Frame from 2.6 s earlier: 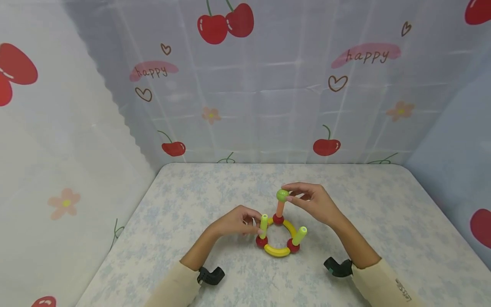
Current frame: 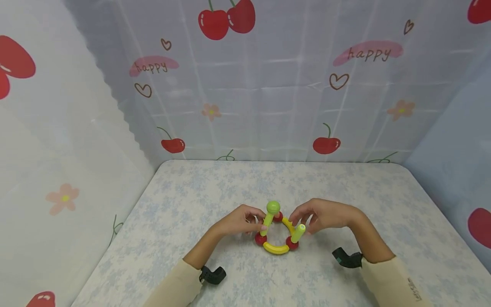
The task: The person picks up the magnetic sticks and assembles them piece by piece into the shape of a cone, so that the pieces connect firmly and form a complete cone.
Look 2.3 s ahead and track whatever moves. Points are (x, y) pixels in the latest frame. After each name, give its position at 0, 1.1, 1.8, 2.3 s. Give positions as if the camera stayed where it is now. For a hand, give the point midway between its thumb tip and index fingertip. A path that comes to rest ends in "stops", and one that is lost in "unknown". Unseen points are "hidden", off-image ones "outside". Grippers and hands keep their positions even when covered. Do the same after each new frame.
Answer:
lime green magnetic stick: (298, 233) (286, 226) stops
right hand: (300, 228) (288, 230) stops

